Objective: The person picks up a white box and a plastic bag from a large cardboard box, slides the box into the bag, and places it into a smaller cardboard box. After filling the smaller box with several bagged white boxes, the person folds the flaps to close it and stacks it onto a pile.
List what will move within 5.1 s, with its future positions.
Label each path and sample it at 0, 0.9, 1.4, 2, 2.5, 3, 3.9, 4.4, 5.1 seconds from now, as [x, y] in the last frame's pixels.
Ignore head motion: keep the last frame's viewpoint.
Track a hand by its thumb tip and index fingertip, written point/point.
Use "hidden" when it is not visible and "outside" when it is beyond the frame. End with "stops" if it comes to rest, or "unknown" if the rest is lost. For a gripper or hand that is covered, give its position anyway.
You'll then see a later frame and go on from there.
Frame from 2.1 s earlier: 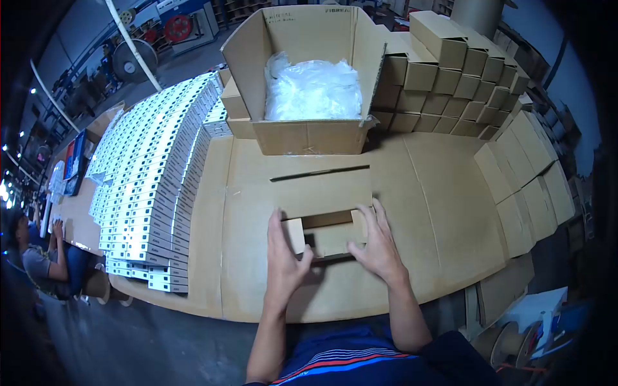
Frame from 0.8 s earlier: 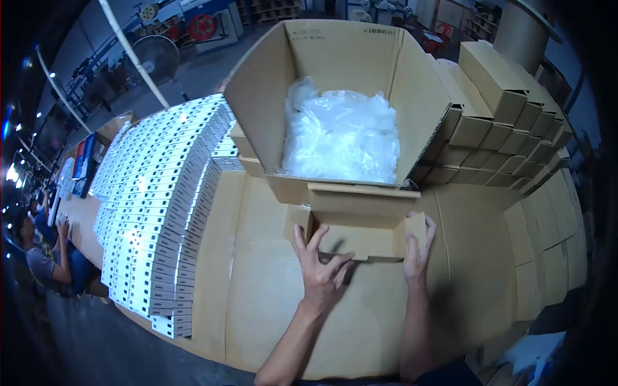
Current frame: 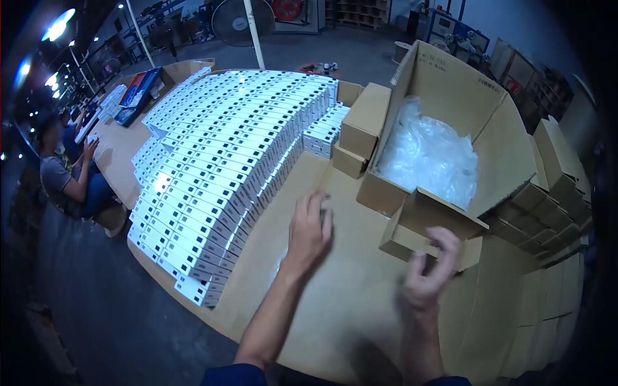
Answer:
white box with logo: hidden [312, 160] [480, 152] [498, 122] [446, 275] [423, 309] [422, 316] [463, 309] [412, 313]
clear plastic bag: hidden hidden hidden [473, 133] [426, 260] [388, 314] [399, 310] [390, 318] [384, 325]
left hand: [328, 213]/[327, 197] [312, 179]/[312, 169] [417, 177]/[431, 158] [464, 124]/[461, 115] [410, 238]/[407, 234] [376, 305]/[366, 294] [391, 310]/[374, 273] [388, 333]/[383, 308] [388, 335]/[380, 307]
right hand: [421, 253]/[434, 232] [324, 171]/[338, 152] [477, 165]/[468, 156] [480, 147]/[488, 120] [436, 282]/[429, 286] [405, 322]/[408, 320] [407, 331]/[411, 328] [458, 322]/[475, 306] [425, 309]/[435, 304]

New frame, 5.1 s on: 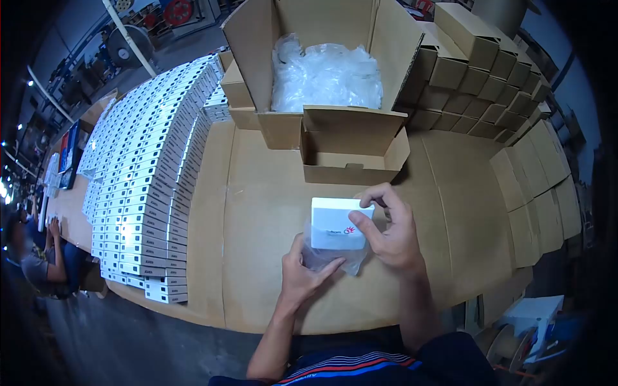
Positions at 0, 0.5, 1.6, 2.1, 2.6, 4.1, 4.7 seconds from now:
white box with logo: [340, 224] [323, 225] [340, 240] [341, 247] [346, 244] [392, 153] [392, 153]
clear plastic bag: [333, 253] [330, 244] [338, 238] [339, 243] [343, 244] [392, 153] [392, 153]
left hand: [343, 262]/[320, 235] [303, 235]/[314, 226] [329, 231]/[336, 233] [321, 229]/[330, 238] [325, 242]/[305, 215] [326, 179]/[315, 161] [262, 271]/[239, 251]
right hand: [352, 214]/[363, 205] [358, 229]/[355, 222] [353, 237]/[356, 230] [360, 249]/[355, 239] [361, 254]/[361, 236] [394, 156]/[402, 155] [360, 165]/[382, 129]

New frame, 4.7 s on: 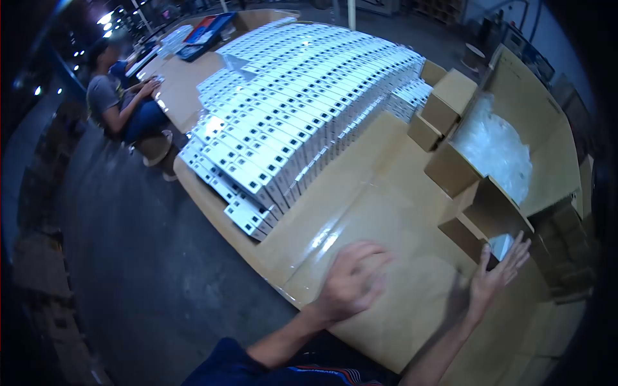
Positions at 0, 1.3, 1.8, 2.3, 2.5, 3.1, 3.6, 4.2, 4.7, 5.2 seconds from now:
white box with logo: hidden [234, 222] [409, 253] [557, 176] [556, 162] [529, 191] [475, 262] [470, 274] [467, 276] [469, 282]
clear plastic bag: hidden hidden hidden hidden hidden [515, 174] [463, 263] [445, 283] [443, 277] [452, 283]
left hand: [380, 276]/[390, 251] [225, 246]/[225, 239] [388, 277]/[402, 270] [515, 166]/[511, 156] [505, 158]/[501, 152] [498, 149]/[498, 138] [482, 221]/[469, 229] [450, 264]/[456, 245] [439, 259]/[425, 270] [450, 284]/[463, 275]
right hand: [489, 244]/[518, 230] [276, 219]/[274, 174] [414, 264]/[420, 232] [552, 189]/[550, 175] [550, 174]/[548, 161] [528, 178]/[517, 182] [469, 265]/[462, 260] [476, 278]/[462, 287] [455, 290]/[452, 282] [459, 289]/[454, 290]

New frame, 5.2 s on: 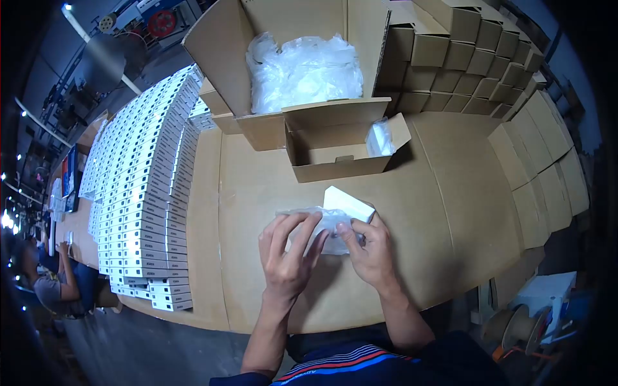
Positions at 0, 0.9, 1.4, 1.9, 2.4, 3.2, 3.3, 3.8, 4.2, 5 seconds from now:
white box with logo: [347, 210] [352, 225] [374, 192] [324, 214] [315, 222] [316, 227] [320, 234] [328, 235] stops
clear plastic bag: [322, 230] [314, 232] [320, 244] [325, 251] [323, 246] [318, 233] [322, 231] [329, 231] [325, 231] [324, 233]
left hand: [320, 232]/[314, 220] [282, 225]/[270, 209] [329, 258]/[315, 239] [330, 261]/[320, 242] [294, 241]/[308, 227] [283, 231]/[294, 212] [286, 231]/[296, 210] [308, 235]/[308, 213] [301, 223]/[316, 227] [294, 223]/[303, 209]
right hand: [337, 227]/[340, 229] [344, 241]/[351, 242] [383, 202]/[392, 174] [333, 211]/[342, 188] [315, 209]/[325, 198] [346, 224]/[344, 218] [348, 226]/[343, 218] [352, 215]/[355, 213] [333, 229]/[335, 221] [338, 248]/[330, 227]

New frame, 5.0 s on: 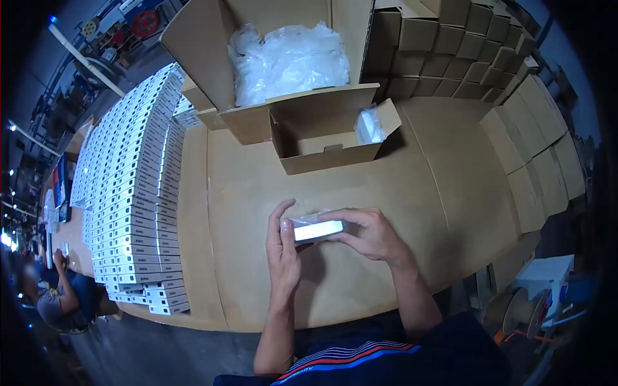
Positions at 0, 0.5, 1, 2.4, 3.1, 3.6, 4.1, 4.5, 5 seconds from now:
white box with logo: [318, 230] [325, 222] [368, 118] [358, 128] stops
clear plastic bag: [316, 227] [323, 223] [366, 116] [358, 128] stops
white box with logo: hidden hidden hidden [123, 286] [135, 301] [160, 300] [313, 96] outside [312, 6]
left hand: [283, 218]/[292, 202] [316, 229]/[313, 214] [301, 193]/[289, 154] [152, 302]/[133, 296] [146, 305]/[133, 296] [181, 314]/[168, 316] [262, 120]/[257, 107] [318, 67]/[328, 60] [239, 35]/[248, 40]
right hand: [331, 241]/[322, 220] [344, 229]/[337, 210] [374, 133]/[383, 124] [191, 260]/[157, 244] [161, 272]/[126, 267] [183, 304]/[164, 256] [320, 117]/[304, 111] [317, 10]/outside [284, 30]/[302, 9]

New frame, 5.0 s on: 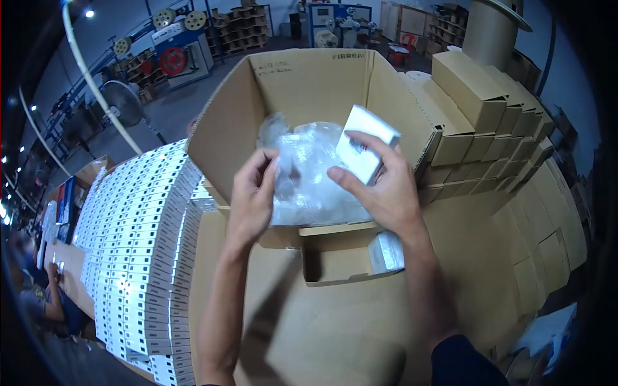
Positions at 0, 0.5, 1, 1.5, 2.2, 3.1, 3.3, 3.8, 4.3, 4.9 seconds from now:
white box with logo: [367, 144] [347, 283] [355, 352] [348, 341] [366, 345] [374, 332] [368, 336] [379, 339] [350, 350] [347, 344]
clear plastic bag: [295, 169] [308, 316] [319, 333] [328, 365] [320, 347] [328, 340] [324, 349] [337, 362] [339, 373] [338, 371]
left hand: [280, 160]/[289, 166] [304, 312]/[300, 299] [289, 340]/[293, 328] [302, 350]/[318, 350] [312, 343]/[304, 337] [301, 343]/[307, 346] [318, 357]/[310, 341] [341, 367]/[330, 355] [342, 370]/[333, 350] [339, 367]/[332, 349]
right hand: [334, 172]/[353, 139] [331, 305]/[342, 298] [340, 363]/[340, 347] [346, 363]/[345, 349] [365, 350]/[361, 347] [358, 346]/[359, 345] [357, 350]/[359, 347] [392, 337]/[391, 335] [347, 374]/[359, 352] [347, 354]/[354, 343]

